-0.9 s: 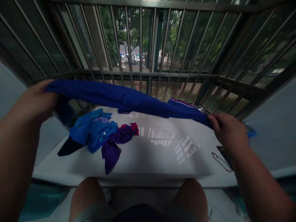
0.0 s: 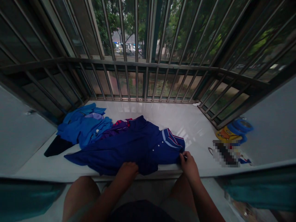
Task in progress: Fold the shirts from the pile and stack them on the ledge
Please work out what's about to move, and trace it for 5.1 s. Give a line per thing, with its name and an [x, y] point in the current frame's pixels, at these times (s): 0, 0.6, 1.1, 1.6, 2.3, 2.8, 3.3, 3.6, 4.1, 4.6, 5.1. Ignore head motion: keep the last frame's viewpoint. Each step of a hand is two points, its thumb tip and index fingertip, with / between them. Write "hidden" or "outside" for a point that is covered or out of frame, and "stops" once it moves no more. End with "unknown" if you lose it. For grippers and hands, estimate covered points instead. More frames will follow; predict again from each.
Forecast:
navy blue polo shirt: [129, 148] [141, 163] [151, 170] [167, 181] [151, 191] [153, 177] [154, 162] [154, 150] [151, 144] stops
purple shirt with red trim: [118, 126] [118, 126] [107, 144] [85, 156] stops
left hand: [136, 174]/[137, 174] [142, 152]/[148, 141] [120, 135]/[121, 130] [135, 167]/[140, 153] [120, 197]/[132, 191] unknown
right hand: [181, 154]/[182, 156] [169, 184]/[179, 181] unknown

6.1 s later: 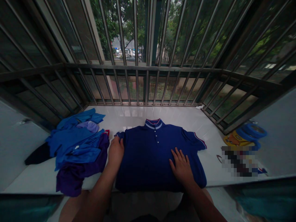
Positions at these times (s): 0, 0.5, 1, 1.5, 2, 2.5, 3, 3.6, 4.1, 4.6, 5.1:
navy blue polo shirt: [155, 157] [159, 157] [160, 156] [161, 155] [157, 155] [157, 156] [150, 156] stops
left hand: [123, 142]/[123, 141] [126, 159]/[128, 154] [122, 160]/[128, 155] [120, 158]/[125, 157] [118, 146]/[122, 147] [135, 139]/[132, 132] [132, 139]/[129, 132] stops
right hand: [171, 159]/[172, 150] [171, 160]/[172, 150] [142, 137]/[145, 135] [129, 128]/[130, 128] [151, 154]/[151, 147] [193, 141]/[198, 142] [169, 156]/[167, 150] [192, 153]/[190, 152] [166, 133]/[169, 133] [175, 128]/[178, 129] [170, 131]/[171, 130]

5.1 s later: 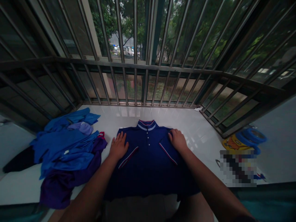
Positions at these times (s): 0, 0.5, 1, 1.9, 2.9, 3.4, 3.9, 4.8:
navy blue polo shirt: [149, 159] [148, 158] [148, 160] [148, 168] [148, 170] [148, 157] [148, 166] [151, 161]
left hand: [127, 141]/[125, 134] [122, 131]/[121, 128] [128, 131]/[128, 127] [115, 162]/[119, 162] [117, 151]/[119, 148] [122, 120]/[121, 120] [110, 166]/[115, 159] [122, 168]/[124, 156]
right hand: [169, 134]/[170, 133] [172, 131]/[168, 127] [159, 128]/[160, 125] [175, 158]/[171, 156] [178, 150]/[175, 144] [175, 122]/[175, 121] [190, 167]/[184, 161] [179, 160]/[178, 149]

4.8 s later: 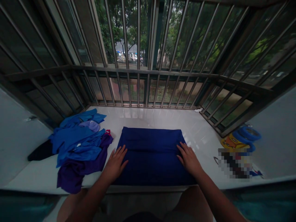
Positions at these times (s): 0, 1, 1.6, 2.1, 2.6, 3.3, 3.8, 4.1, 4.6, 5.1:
navy blue polo shirt: [152, 156] [152, 155] [150, 150] [151, 151] [160, 153] [147, 154] [140, 154] [140, 155] [140, 158] [139, 159]
left hand: [126, 162]/[127, 151] [113, 148]/[113, 151] [121, 140]/[116, 142] [124, 139]/[123, 133] [128, 152]/[127, 152] [116, 159]/[116, 158] [119, 162]/[120, 159] [122, 165]/[124, 156] [119, 167]/[124, 163] [132, 162]/[133, 155]
right hand: [178, 156]/[177, 147] [194, 150]/[192, 151] [183, 146]/[185, 145] [179, 143]/[183, 141] [194, 144]/[200, 145] [152, 143]/[152, 138] [125, 178]/[121, 171] [132, 172]/[130, 166] [135, 195]/[130, 180] [140, 152]/[138, 144]

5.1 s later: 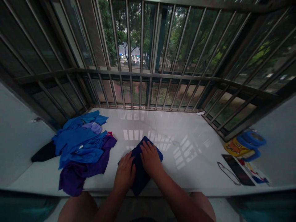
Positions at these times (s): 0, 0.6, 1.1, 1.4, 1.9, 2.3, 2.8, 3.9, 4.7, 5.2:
navy blue polo shirt: [141, 163] [146, 163] [166, 152] stops
left hand: [133, 166]/[135, 158] [139, 179]/[139, 163] [136, 178]/[139, 166] [136, 177]/[139, 166] [136, 177]/[139, 166] [136, 177]/[139, 166] [136, 178]/[139, 166] [137, 177]/[139, 166] [146, 184]/[148, 184] unknown
right hand: [141, 155]/[140, 147] [150, 150]/[151, 142] [171, 147]/[171, 141] [168, 166]/[166, 163] [169, 167]/[167, 166] [168, 167]/[167, 165] [168, 167]/[168, 168] [166, 170]/[166, 168] [167, 171]/[166, 169] [168, 172]/[167, 171]

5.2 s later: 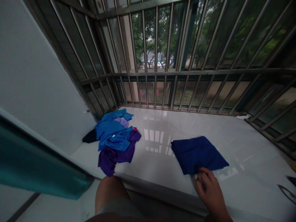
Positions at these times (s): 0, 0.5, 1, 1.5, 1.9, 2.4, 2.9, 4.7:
navy blue polo shirt: [198, 154] [198, 154] [198, 154] [221, 140] [205, 143] [210, 157] [231, 145] [240, 144]
purple shirt with red trim: [118, 154] [118, 154] [118, 154] [118, 154] [118, 154] [118, 154] [118, 154] [185, 198]
right hand: [197, 178]/[196, 176] [199, 179]/[197, 181] [186, 171]/[183, 158] [208, 145]/[205, 138] [210, 159]/[201, 157] [209, 170]/[208, 158] [233, 152]/[225, 146] [217, 215]/[202, 206]

